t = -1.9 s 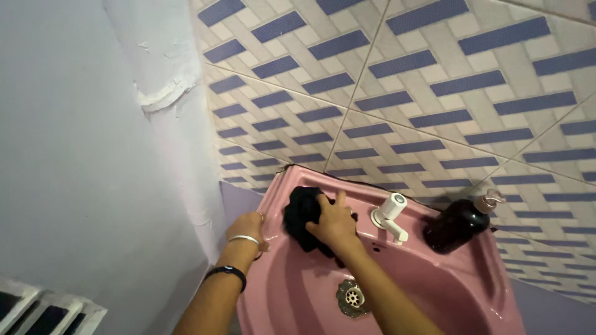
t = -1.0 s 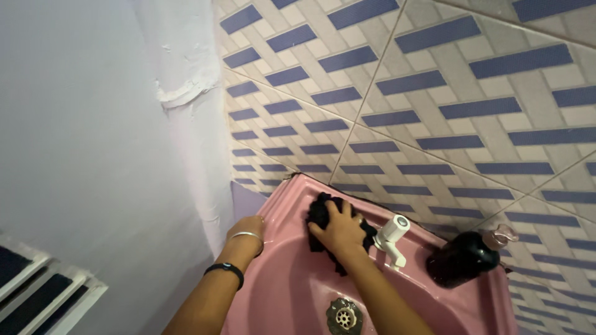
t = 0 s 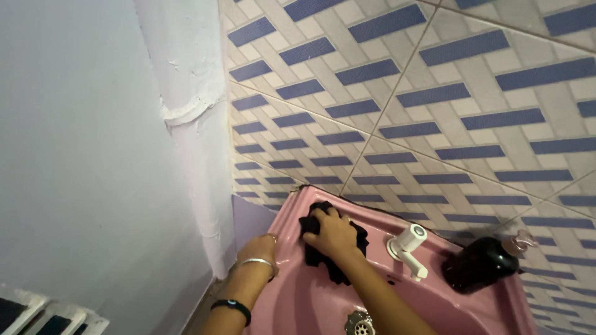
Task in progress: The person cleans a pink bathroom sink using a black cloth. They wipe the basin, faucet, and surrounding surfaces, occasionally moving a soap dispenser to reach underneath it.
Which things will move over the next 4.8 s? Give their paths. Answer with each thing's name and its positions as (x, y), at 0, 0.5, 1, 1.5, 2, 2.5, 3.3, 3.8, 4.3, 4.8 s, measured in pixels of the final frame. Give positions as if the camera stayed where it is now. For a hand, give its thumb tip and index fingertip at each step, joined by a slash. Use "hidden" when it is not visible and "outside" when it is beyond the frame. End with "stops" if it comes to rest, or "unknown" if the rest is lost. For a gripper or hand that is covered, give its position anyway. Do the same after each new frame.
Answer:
black cloth: (328, 238) (323, 245) (303, 243) (304, 231) (303, 226) (294, 239) (258, 294) outside outside outside
left hand: (273, 273)/(273, 246) (274, 268)/(277, 239) (280, 272)/(278, 240) (281, 272)/(272, 240) (280, 270)/(273, 234) (241, 264)/(248, 243) (221, 323)/(227, 303) outside outside outside
right hand: (307, 239)/(314, 215) (306, 253)/(309, 226) (299, 230)/(328, 200) (293, 215)/(315, 191) (281, 227)/(309, 193) (273, 256)/(287, 217) (249, 334)/(236, 293) outside outside outside

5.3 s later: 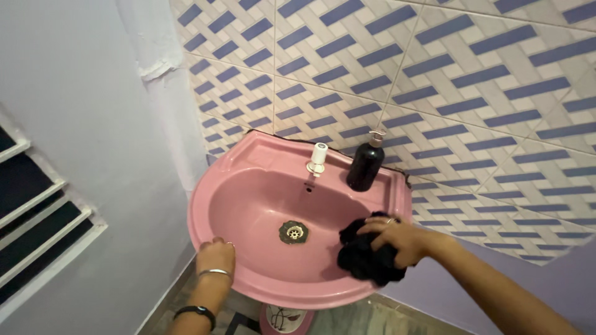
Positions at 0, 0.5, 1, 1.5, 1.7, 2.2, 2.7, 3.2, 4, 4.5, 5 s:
black cloth: (370, 251) (339, 274) (333, 278) (370, 232) (373, 235) (338, 274) (279, 272) (335, 246) (294, 270) (249, 249) (268, 207)
left hand: (223, 254)/(225, 252) (226, 252)/(226, 251) (228, 258)/(227, 257) (229, 255)/(231, 254) (231, 248)/(233, 253) (230, 249)/(225, 247) (232, 248)/(230, 248) (227, 252)/(207, 219) (223, 251)/(208, 236) (211, 217)/(213, 213) (230, 191)/(240, 168)
right hand: (400, 264)/(379, 259) (343, 282)/(328, 274) (348, 297)/(328, 276) (397, 246)/(377, 231) (392, 253)/(373, 237) (338, 283)/(323, 262) (270, 269)/(269, 264) (336, 261)/(334, 244) (274, 267)/(284, 258) (235, 224)/(240, 233) (284, 184)/(282, 195)

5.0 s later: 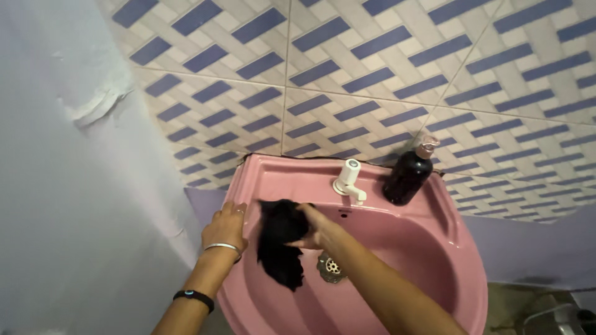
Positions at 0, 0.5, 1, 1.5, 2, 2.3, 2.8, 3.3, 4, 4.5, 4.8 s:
black cloth: (281, 238) (307, 222) (287, 210) (287, 216) (304, 213) (307, 213) (307, 212) (289, 213) (308, 214) (295, 215) (293, 219)
left hand: (241, 243)/(244, 208) (241, 208)/(246, 200) (248, 197)/(249, 191) (250, 188)/(254, 183) (250, 197)/(251, 189) (249, 197)/(250, 187) (243, 208)/(247, 201) (249, 201)/(248, 198) (248, 198)/(250, 198) (248, 214)/(251, 204) (260, 229)/(261, 203)
right hand: (295, 208)/(290, 217) (311, 196)/(320, 200) (277, 226)/(298, 188) (272, 215)/(278, 183) (299, 201)/(314, 182) (295, 203)/(317, 182) (289, 223)/(302, 182) (278, 234)/(271, 187) (298, 219)/(308, 182) (284, 246)/(278, 211) (296, 254)/(292, 223)

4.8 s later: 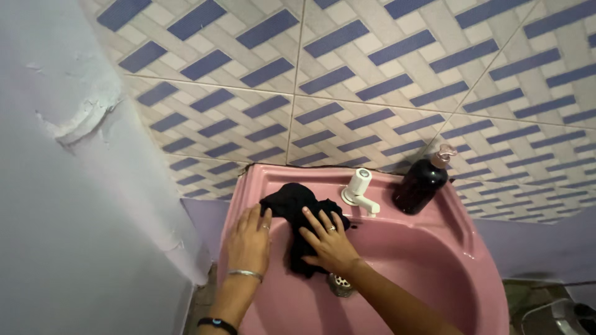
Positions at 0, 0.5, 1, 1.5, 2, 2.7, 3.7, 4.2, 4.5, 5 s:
black cloth: (301, 223) (316, 233) (346, 250) (342, 257) (316, 268) (311, 303) (305, 301) (370, 320) (391, 274) (380, 303)
left hand: (268, 237)/(268, 210) (260, 258)/(263, 234) (255, 259)/(257, 233) (259, 267)/(270, 245) (264, 265)/(276, 252) (265, 267)/(274, 260) (265, 265)/(272, 259) (288, 290)/(294, 271) (303, 310)/(307, 297) (301, 310)/(301, 299)
right hand: (305, 259)/(300, 228) (350, 262)/(339, 240) (374, 265)/(367, 231) (346, 259)/(364, 237) (312, 257)/(320, 251) (335, 328)/(303, 280) (299, 297)/(280, 262) (387, 319)/(355, 323) (390, 273)/(372, 276) (379, 301)/(356, 289)

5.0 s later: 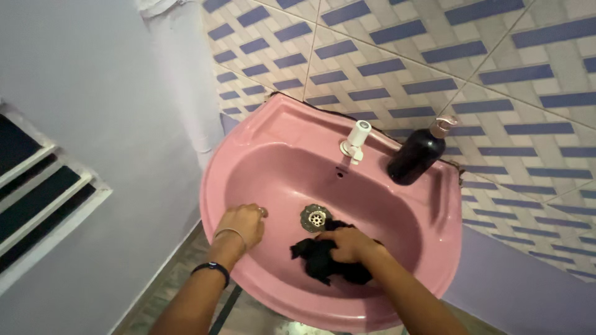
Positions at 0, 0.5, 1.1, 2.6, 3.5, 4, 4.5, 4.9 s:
black cloth: (333, 257) (292, 258) (323, 270) (390, 275) (410, 227) (412, 213) (427, 209) (417, 210)
left hand: (259, 222)/(264, 217) (263, 202)/(263, 204) (263, 202)/(263, 206) (266, 216)/(262, 217) (268, 222)/(266, 224) (356, 224)/(361, 217) (404, 205)/(419, 190) (407, 170)/(384, 141)
right hand: (333, 254)/(318, 239) (272, 222)/(272, 225) (316, 288)/(313, 255) (362, 292)/(368, 264) (434, 204)/(437, 213) (446, 174)/(450, 190) (426, 178)/(443, 177) (411, 199)/(448, 170)

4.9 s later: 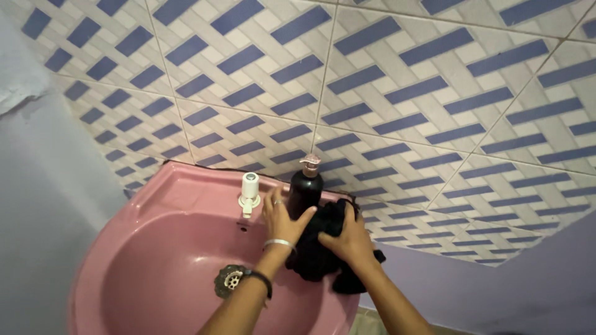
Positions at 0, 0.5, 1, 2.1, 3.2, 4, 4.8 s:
black cloth: (330, 246) (326, 242) (324, 235) (293, 224) (308, 239) (336, 235) (329, 235)
dark soap dispenser bottle with pump: (305, 192) (303, 189) (290, 192) (243, 191) (220, 208) (284, 185) (296, 186)
left hand: (310, 208)/(281, 185) (319, 202)/(285, 174) (305, 207)/(272, 174) (264, 205)/(226, 167) (245, 216)/(209, 180) (302, 197)/(275, 163) (311, 201)/(285, 169)
right hand: (320, 237)/(349, 199) (326, 215)/(345, 190) (318, 211)/(343, 191) (286, 226)/(280, 190) (312, 236)/(313, 216) (339, 224)/(340, 191) (323, 232)/(340, 194)

